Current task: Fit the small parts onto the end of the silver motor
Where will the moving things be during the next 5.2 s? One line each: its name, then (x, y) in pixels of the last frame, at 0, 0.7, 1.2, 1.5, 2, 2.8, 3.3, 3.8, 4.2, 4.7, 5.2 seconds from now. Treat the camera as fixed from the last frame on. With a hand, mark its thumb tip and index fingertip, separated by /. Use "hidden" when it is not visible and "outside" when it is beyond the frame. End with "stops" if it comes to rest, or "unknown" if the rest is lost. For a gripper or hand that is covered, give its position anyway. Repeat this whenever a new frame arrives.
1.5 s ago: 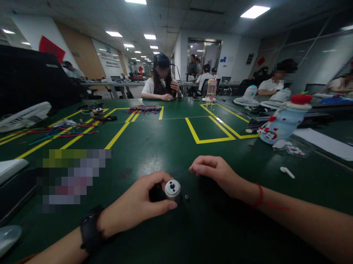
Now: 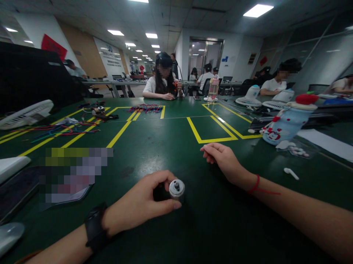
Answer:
small metal pinion gear: (176, 186) (176, 183) (187, 193) (188, 196) (188, 197) (188, 189) (178, 182) (175, 185) (178, 184) (178, 184) (188, 178)
left hand: (180, 203)/(179, 191) (179, 202)/(178, 191) (177, 204)/(180, 191) (177, 204)/(179, 190) (175, 204)/(178, 191) (174, 203)/(177, 191) (174, 202)/(175, 195) (172, 202)/(174, 193) (176, 201)/(179, 189) stops
right hand: (204, 147)/(200, 153) (178, 187)/(173, 184) (192, 198)/(188, 195) (194, 201)/(186, 198) (195, 169)/(194, 172) (192, 191)/(191, 189) (180, 188)/(177, 183) (179, 189)/(170, 183) (201, 150)/(200, 153) (197, 157)/(196, 159) (190, 181)/(188, 179)

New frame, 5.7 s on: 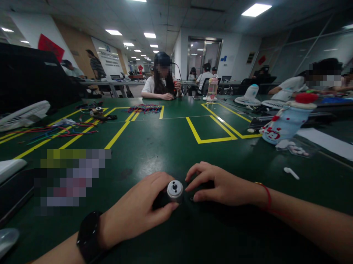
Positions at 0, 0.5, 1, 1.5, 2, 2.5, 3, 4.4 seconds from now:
small metal pinion gear: (191, 199) (191, 199) (183, 182) (177, 186) (177, 186) (176, 185) (191, 194) (191, 186)
right hand: (197, 203)/(187, 194) (199, 168)/(199, 169) (188, 188)/(184, 181) (192, 168)/(189, 169) (202, 152)/(200, 160) (179, 191)/(174, 187) (196, 198)/(191, 195) (195, 191)/(191, 187)

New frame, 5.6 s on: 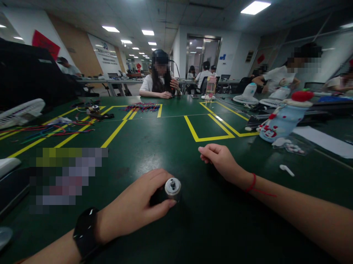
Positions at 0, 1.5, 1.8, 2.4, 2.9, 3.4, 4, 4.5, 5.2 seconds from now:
small metal pinion gear: (173, 183) (185, 197) (186, 197) (186, 197) (173, 177) (171, 184) (171, 184) (171, 184) (185, 194)
left hand: (174, 201)/(177, 191) (170, 201)/(173, 192) (169, 202)/(171, 194) (171, 201)/(173, 194) (168, 202)/(169, 194) (168, 203)/(169, 195) (172, 200)/(175, 191) (174, 200)/(175, 192) (174, 202)/(176, 194)
right hand: (200, 147)/(202, 158) (191, 203)/(186, 200) (197, 154)/(198, 159) (192, 175)/(192, 171) (176, 183)/(172, 178) (178, 175)/(177, 174) (196, 150)/(195, 156) (187, 166)/(186, 168) (191, 198)/(186, 196)

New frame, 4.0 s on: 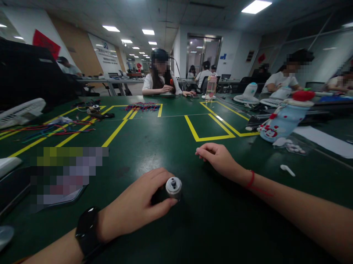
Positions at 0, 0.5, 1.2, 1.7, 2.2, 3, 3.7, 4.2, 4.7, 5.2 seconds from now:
small metal pinion gear: (173, 183) (173, 183) (188, 194) (188, 198) (188, 198) (168, 184) (174, 184) (174, 184) (178, 172) (184, 193)
right hand: (198, 150)/(196, 156) (189, 165)/(188, 167) (194, 198)/(188, 196) (194, 169)/(191, 169) (196, 163)/(195, 165) (172, 190)/(165, 184) (204, 141)/(201, 148) (192, 163)/(191, 168) (182, 176)/(180, 172) (188, 197)/(185, 193)

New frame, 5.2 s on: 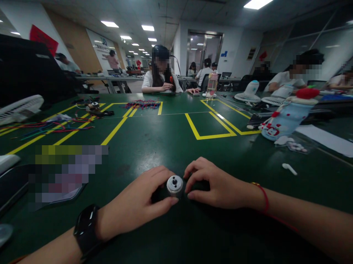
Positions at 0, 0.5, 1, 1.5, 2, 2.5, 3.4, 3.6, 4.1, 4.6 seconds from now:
small metal pinion gear: (187, 194) (190, 197) (190, 197) (185, 180) (175, 185) (178, 185) (170, 188) (180, 177) (191, 192) (194, 197)
left hand: (176, 199)/(177, 190) (175, 203)/(177, 192) (177, 204)/(179, 195) (177, 204)/(178, 195) (176, 205)/(179, 194) (180, 204)/(181, 195) (175, 207)/(176, 196) (174, 207)/(175, 197) (182, 198)/(182, 190) (176, 205)/(178, 194)
right hand: (191, 198)/(187, 194) (195, 165)/(192, 159) (198, 160)/(197, 161) (189, 186)/(185, 182) (179, 193)/(174, 186) (210, 138)/(206, 143) (174, 190)/(169, 185) (185, 181)/(181, 179) (197, 196)/(191, 193) (197, 175)/(191, 172)

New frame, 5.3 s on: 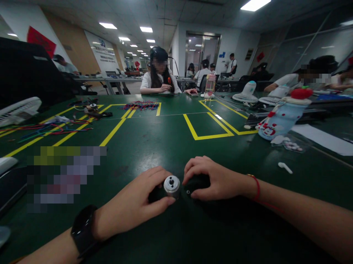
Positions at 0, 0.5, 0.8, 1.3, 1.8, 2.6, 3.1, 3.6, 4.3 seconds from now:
small metal pinion gear: (188, 192) (168, 177) (167, 181) (168, 183) (168, 183) (175, 169) (188, 192) (188, 196) (188, 196)
left hand: (173, 199)/(175, 190) (169, 201)/(168, 193) (169, 203)/(168, 193) (170, 201)/(172, 191) (170, 200)/(173, 190) (173, 202)/(172, 193) (177, 198)/(177, 189) (174, 198)/(175, 189) (174, 200)/(175, 193)
right hand: (194, 197)/(187, 188) (172, 183)/(169, 177) (171, 184)/(166, 180) (193, 148)/(194, 153) (194, 148)/(194, 153) (179, 173)/(177, 171) (192, 195)/(189, 194) (195, 159)/(196, 162) (193, 181)/(190, 177)

